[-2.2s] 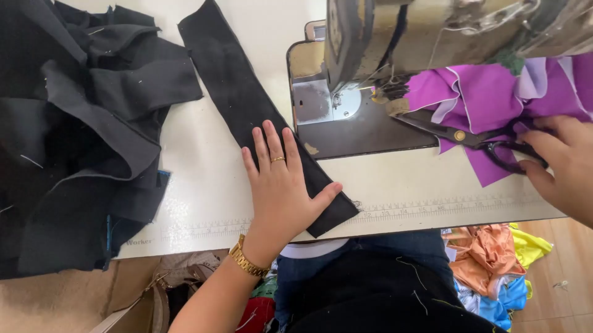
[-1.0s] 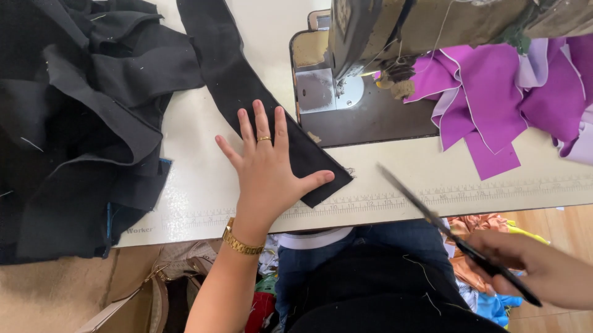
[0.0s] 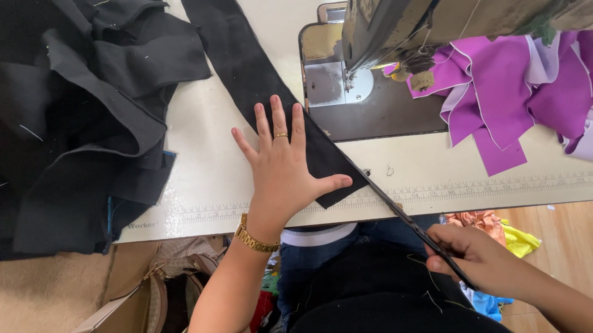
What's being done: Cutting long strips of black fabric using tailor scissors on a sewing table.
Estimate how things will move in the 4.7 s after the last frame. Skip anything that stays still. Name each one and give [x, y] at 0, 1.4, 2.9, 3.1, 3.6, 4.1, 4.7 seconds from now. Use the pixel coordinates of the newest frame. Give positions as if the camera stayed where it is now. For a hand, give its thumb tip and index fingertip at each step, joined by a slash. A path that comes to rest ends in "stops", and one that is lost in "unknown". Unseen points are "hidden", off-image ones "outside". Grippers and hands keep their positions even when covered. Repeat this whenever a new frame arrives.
long black fabric strip: [261, 93] [279, 110] [303, 133] [306, 137] [325, 160] [326, 170] [330, 178]
left hand: [352, 180]/[297, 104] [373, 206]/[312, 121] [352, 194]/[308, 101] [357, 200]/[308, 106] [373, 219]/[324, 125] [349, 187]/[306, 93] [357, 197]/[311, 103]
right hand: [425, 261]/[443, 263] [421, 261]/[441, 264] [398, 253]/[424, 263] [403, 257]/[427, 265] [397, 251]/[419, 263] [395, 248]/[413, 256] [398, 253]/[428, 265]

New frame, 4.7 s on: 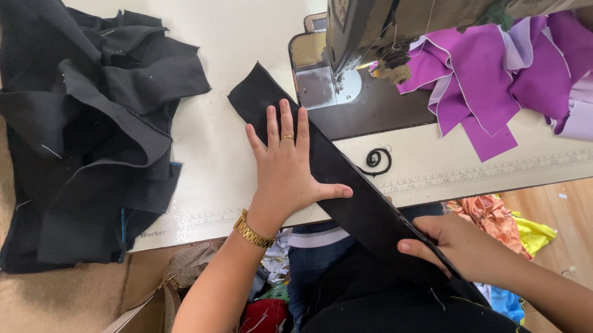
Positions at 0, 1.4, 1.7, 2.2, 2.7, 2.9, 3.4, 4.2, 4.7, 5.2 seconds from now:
black tailor scissors: [393, 206] [389, 201] [389, 204] [385, 196] [387, 197] [386, 195] [384, 194] [379, 190] [390, 157] [502, 170]
long black fabric strip: [326, 176] [355, 217] [355, 219] [373, 236] [363, 205] [361, 204] [367, 209] [364, 209] [369, 216] [368, 223]
thin curled black fabric trimming: [378, 161] [378, 161] [378, 161] [378, 161] [378, 161] [378, 161] [378, 161] [378, 161] [409, 172] hidden
left hand: [354, 192]/[302, 107] [360, 193]/[307, 111] [360, 193]/[303, 111] [375, 212]/[317, 127] [384, 222]/[318, 137] [387, 223]/[319, 139] [393, 226]/[329, 147] [393, 236]/[328, 149] [350, 184]/[328, 149] [337, 185]/[333, 184]
right hand: [398, 244]/[428, 254] [394, 238]/[415, 244] [395, 240]/[424, 248] [388, 233]/[419, 245] [385, 232]/[412, 242] [384, 229]/[412, 244] [380, 225]/[408, 237] [381, 218]/[404, 233] [404, 198]/[434, 188] [508, 219]/[536, 210]

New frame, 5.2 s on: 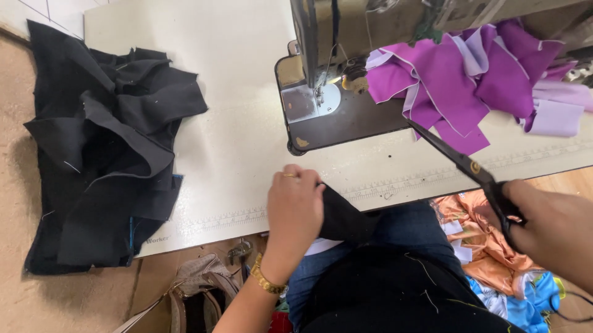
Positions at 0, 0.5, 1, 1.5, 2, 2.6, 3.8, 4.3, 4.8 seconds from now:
black tailor scissors: [475, 168] [427, 221] [411, 215] [407, 201] [371, 175] [356, 144] [410, 188] [406, 216] [399, 216]
long black fabric strip: [345, 220] [314, 275] [352, 231] stops
long black fabric strip: [139, 141] [139, 141] [139, 141] [110, 122] [284, 190] [265, 137] [272, 121] [265, 125] [259, 119]
left hand: [318, 187]/[314, 186] [194, 276]/[186, 279] [180, 226]/[147, 223] [71, 107]/[68, 139] [295, 189]/[285, 149] [172, 52]/[158, 39] [338, 181]/[299, 132] [349, 185]/[294, 132] [349, 184]/[293, 131]
right hand: [483, 214]/[511, 205] [434, 263]/[433, 242] [443, 235]/[462, 227] [426, 235]/[425, 215] [352, 226]/[371, 198] [349, 180]/[356, 167] [456, 230]/[437, 231] [450, 254]/[443, 259] [428, 261]/[432, 259]

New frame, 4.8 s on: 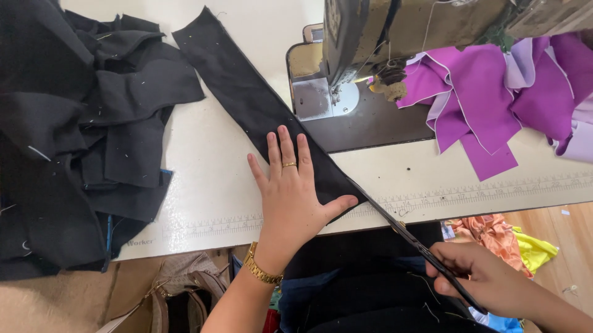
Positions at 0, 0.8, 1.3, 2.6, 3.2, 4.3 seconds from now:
black tailor scissors: [404, 231] [395, 223] [394, 224] [385, 220] stops
long black fabric strip: [261, 116] [272, 126] [277, 128] [291, 143] [295, 155] [315, 179]
left hand: [358, 198]/[300, 133] [372, 213]/[323, 144] [373, 214]/[322, 144] [357, 212]/[300, 132] [372, 225]/[313, 146] [355, 211]/[299, 123]
right hand: [433, 283]/[437, 281] [423, 274]/[429, 270] [412, 274]/[435, 275] [397, 267]/[421, 275] [400, 264]/[426, 265] [403, 263]/[427, 266]

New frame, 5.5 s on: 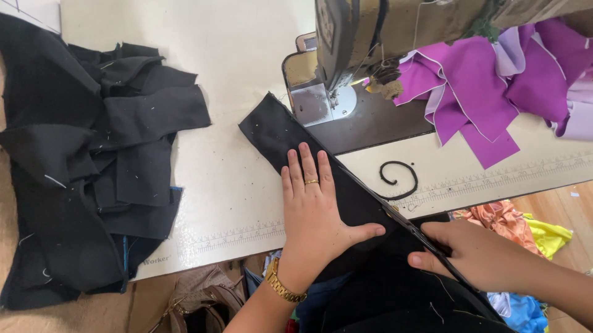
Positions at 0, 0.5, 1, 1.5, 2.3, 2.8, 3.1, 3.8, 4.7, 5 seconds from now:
black tailor scissors: [397, 216] [400, 217] [395, 210] [395, 212] [391, 204] [394, 208] [394, 205] [390, 199] [380, 189] [387, 192]
long black fabric strip: [343, 202] [344, 203] [352, 218] [353, 222] [365, 214] [367, 219] [374, 225] [379, 230] stops
left hand: [384, 231]/[320, 150] [353, 195]/[294, 132] [360, 209]/[303, 133] [360, 207]/[301, 134] [380, 221]/[314, 145] [351, 186]/[302, 131] [366, 197]/[313, 142] [381, 208]/[326, 152] stops
right hand: [408, 257]/[427, 262] [419, 261]/[445, 267] [409, 253]/[431, 258] [411, 254]/[444, 260] [404, 245]/[432, 253] [408, 249]/[438, 257] [406, 247]/[438, 255] [399, 240]/[430, 250] [389, 225]/[423, 231] [395, 224]/[431, 231]

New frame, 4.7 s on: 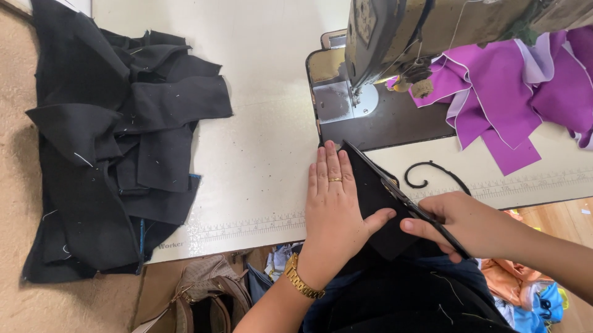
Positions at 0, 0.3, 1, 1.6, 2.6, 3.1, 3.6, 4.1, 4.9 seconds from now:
black tailor scissors: [395, 189] [401, 193] [401, 190] [552, 230] [443, 225] [451, 211] [457, 193] [452, 190] [333, 177]
long black fabric strip: [387, 233] [391, 233] [407, 235] [511, 296] [387, 256] stops
long black fabric strip: [81, 155] [81, 155] [81, 155] [81, 155] [81, 155] [14, 36] [182, 85] [305, 121] [290, 117]
thin curled black fabric trimming: [437, 177] [437, 177] [457, 180] hidden hidden hidden hidden hidden hidden
left hand: [393, 210]/[343, 150] [394, 210]/[343, 150] [384, 223]/[381, 188] outside [134, 202]/[112, 204] outside unknown
right hand: [402, 225]/[436, 233] [408, 225]/[443, 233] [448, 202]/[425, 155] [541, 265]/[532, 229] [472, 267]/[466, 247] [481, 265]/[471, 237] [487, 250]/[477, 230] [477, 245]/[472, 223] [362, 208]/[369, 190]

